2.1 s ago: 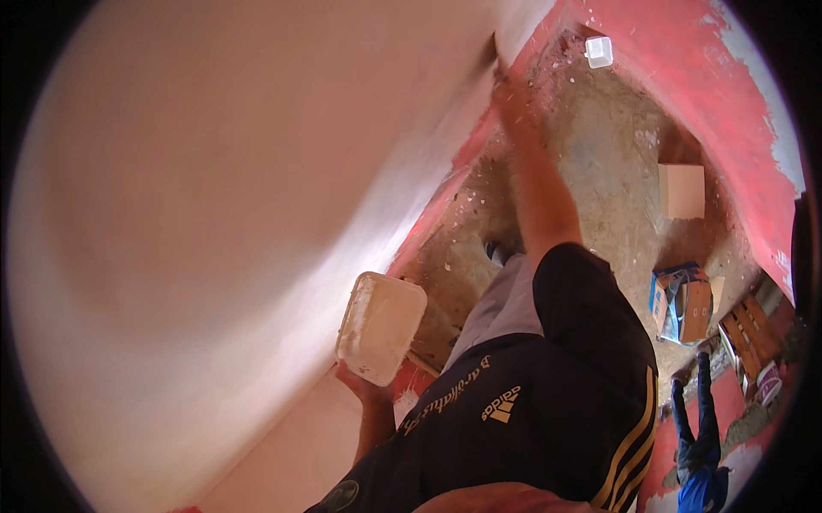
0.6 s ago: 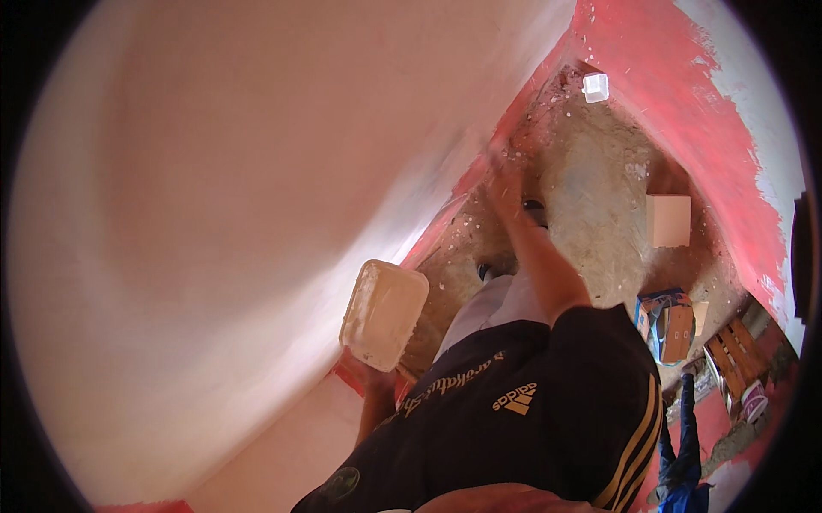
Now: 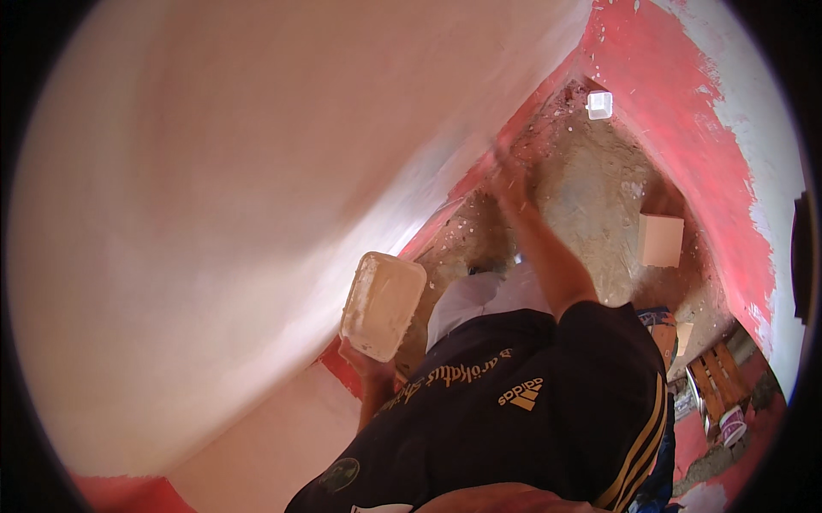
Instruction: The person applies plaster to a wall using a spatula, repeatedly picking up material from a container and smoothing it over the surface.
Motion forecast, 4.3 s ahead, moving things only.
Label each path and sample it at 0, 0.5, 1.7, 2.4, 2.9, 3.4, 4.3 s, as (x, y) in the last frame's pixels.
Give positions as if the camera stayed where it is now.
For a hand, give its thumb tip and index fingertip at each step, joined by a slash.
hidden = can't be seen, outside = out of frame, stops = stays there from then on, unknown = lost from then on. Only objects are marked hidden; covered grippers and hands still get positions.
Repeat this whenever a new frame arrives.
rectangular plastic plaster tub: (383, 305) (381, 307) (378, 313) (376, 309) (372, 293) (399, 254) (465, 247)
plaster spatula: (498, 154) (454, 206) (419, 210) (479, 161) (451, 204) (444, 163) (450, 252)
left hand: (367, 321)/(362, 308) (366, 323)/(358, 311) (345, 328)/(354, 307) (353, 328)/(357, 308) (340, 324)/(347, 305) (351, 278)/(365, 253) (407, 272)/(419, 224)
right hand: (493, 157)/(492, 138) (455, 197)/(452, 179) (440, 189)/(438, 171) (473, 149)/(478, 131) (457, 200)/(453, 191) (482, 161)/(474, 144) (458, 221)/(424, 244)

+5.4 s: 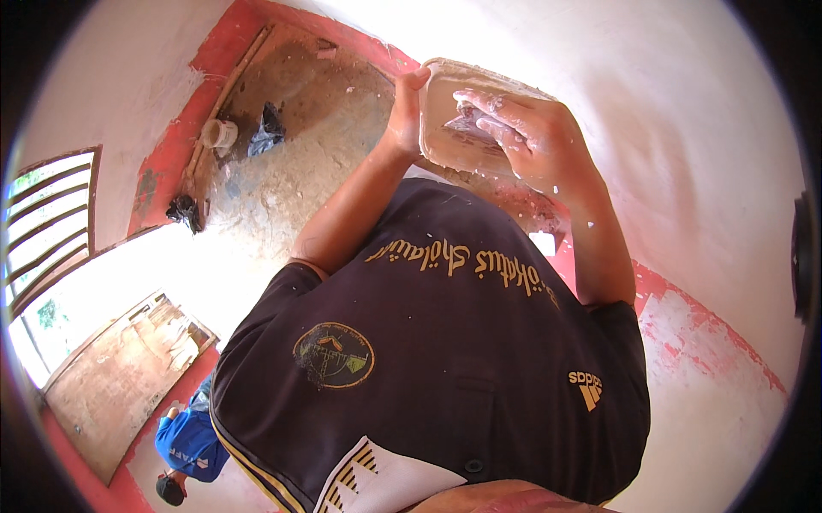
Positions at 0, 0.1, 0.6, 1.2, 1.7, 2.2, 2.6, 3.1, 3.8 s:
rectangular plastic plaster tub: (473, 123) (471, 122) (468, 131) (479, 141) (484, 146) (399, 97) (318, 54) (309, 37) (310, 29)
plaster spatula: (470, 122) (469, 122) (468, 142) (497, 158) (583, 168) (563, 177) (547, 111) (576, 139) (463, 70)
left hand: (421, 68)/(467, 68) (421, 67)/(466, 68) (428, 71)/(477, 84) (436, 78)/(483, 93) (433, 90)/(471, 101) (350, 77)/(375, 73) (275, 39)/(300, 35) (274, 18)/(298, 18) (278, 9)/(304, 8)
right hand: (499, 124)/(467, 94) (498, 125)/(467, 96) (496, 135)/(476, 107) (530, 146)/(531, 115) (603, 182)/(612, 160) (561, 194)/(565, 190) (527, 109)/(547, 114) (541, 120)/(551, 128) (461, 84)/(474, 79)

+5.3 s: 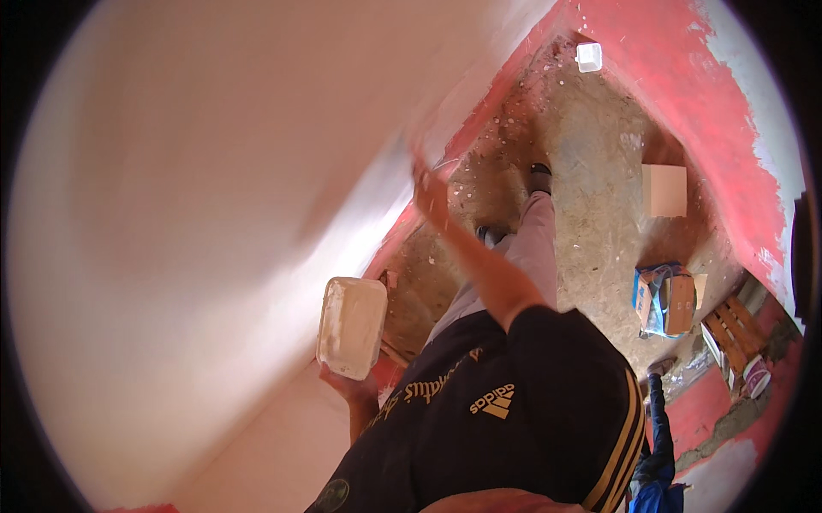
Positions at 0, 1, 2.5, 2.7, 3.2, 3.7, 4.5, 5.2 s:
plaster spatula: (415, 151) (471, 71) (412, 130) outside outside (468, 2) (384, 172) (489, 31)
left hand: (322, 358)/(328, 330) (348, 341)/(333, 326) (324, 354)/(332, 332) (328, 344)/(336, 323) (326, 349)/(338, 325) (344, 345)/(342, 326) (320, 351)/(336, 321) (351, 349)/(336, 329)
right hand: (430, 156)/(427, 138) (469, 100)/(470, 90) (415, 131)/(407, 119) (465, 25)/(460, 18) (466, 34)/(457, 27) (457, 49)/(450, 43) (405, 183)/(395, 163) (466, 77)/(462, 57)

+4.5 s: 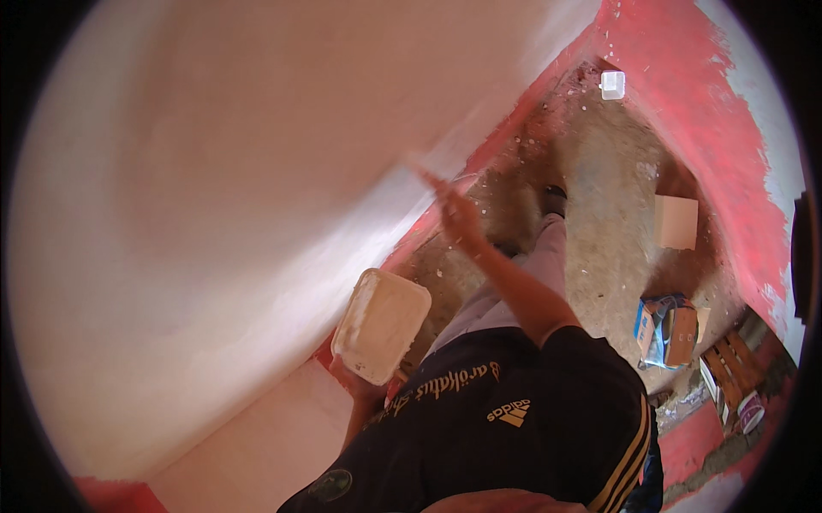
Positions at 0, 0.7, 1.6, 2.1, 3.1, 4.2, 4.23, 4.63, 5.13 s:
rectangular plastic plaster tub: (381, 326) (379, 324) (379, 322) (375, 322) (410, 307) (502, 319) (502, 320) (496, 328) (514, 301)
plaster spatula: (423, 174) (537, 54) (426, 216) (453, 168) (509, 223) (507, 334) (507, 336) (504, 355) (531, 349)
left hand: (338, 342)/(357, 315) (371, 343)/(356, 323) (379, 340)/(358, 324) (338, 346)/(350, 319) (354, 322)/(372, 296) (417, 336)/(444, 273) (416, 338)/(443, 275) (411, 347)/(441, 285) (424, 327)/(454, 273)
right hand: (442, 187)/(434, 167) (510, 95)/(508, 76) (447, 195)/(440, 182) (452, 159)/(448, 148) (533, 229)/(525, 221) (551, 302)/(479, 326) (550, 304)/(482, 328) (542, 329)/(485, 348) (570, 341)/(514, 346)

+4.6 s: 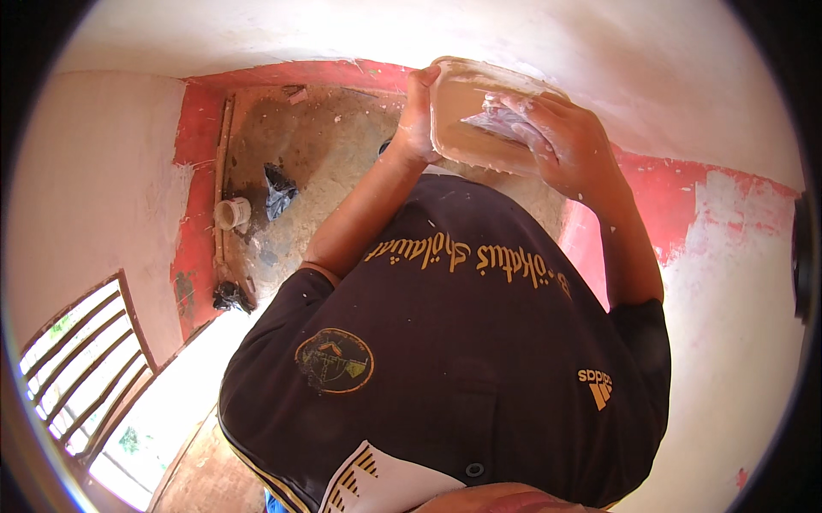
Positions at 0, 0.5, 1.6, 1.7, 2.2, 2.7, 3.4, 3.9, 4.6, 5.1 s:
rectangular plastic plaster tub: (482, 118) (497, 123) (445, 118) (425, 123) (375, 114) (348, 128) (345, 120) (364, 119) stops
plaster spatula: (497, 122) (504, 142) (533, 104) (546, 118) (566, 117) (471, 94) (511, 105) (483, 98) (518, 110) (447, 78)
left hand: (430, 65)/(483, 67) (441, 70)/(485, 75) (388, 86)/(414, 82) (370, 99)/(396, 92) (334, 109)/(353, 99) (303, 122)/(326, 107) (299, 110)/(328, 100) (317, 105)/(341, 94) (335, 103)/(349, 97) (322, 104)/(339, 92)
right hand: (536, 131)/(504, 102) (522, 167)/(508, 124) (556, 109)/(557, 89) (563, 128)/(569, 112) (558, 119)/(562, 118) (478, 92)/(491, 89) (498, 96)/(497, 94) (473, 96)/(477, 93) (512, 105)/(516, 106) (460, 94)/(472, 83)

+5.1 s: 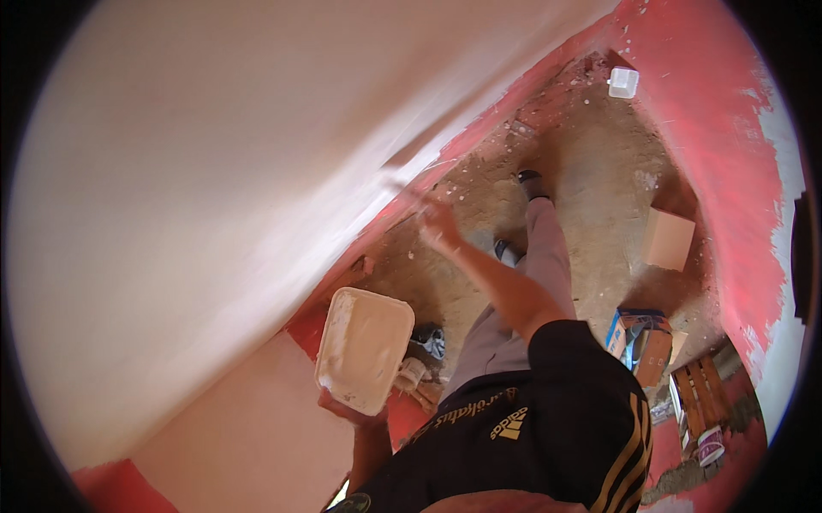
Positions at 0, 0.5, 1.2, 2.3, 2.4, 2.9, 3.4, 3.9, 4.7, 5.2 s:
rectangular plastic plaster tub: (365, 350) (369, 353) (364, 359) (366, 357) (361, 364) (353, 374) (335, 376) (331, 380) (365, 312) (381, 278)
plaster spatula: (403, 191) (413, 150) (424, 150) (460, 83) (399, 179) (538, 19) (494, 119) (395, 220) (621, 74) (576, 41)
left hand: (323, 387)/(330, 351) (341, 380)/(338, 351) (345, 388)/(336, 361) (330, 388)/(341, 360) (343, 399)/(332, 373) (330, 402)/(326, 379) (312, 412)/(311, 384) (306, 418)/(301, 385) (304, 350)/(316, 309) (348, 346)/(340, 293)
right hand: (430, 187)/(426, 165) (425, 160)/(425, 138) (451, 148)/(448, 134) (456, 104)/(459, 97) (406, 180)/(408, 167) (527, 59)/(528, 53) (487, 143)/(490, 128) (408, 224)/(406, 213) (662, 100)/(646, 77) (591, 54)/(585, 43)

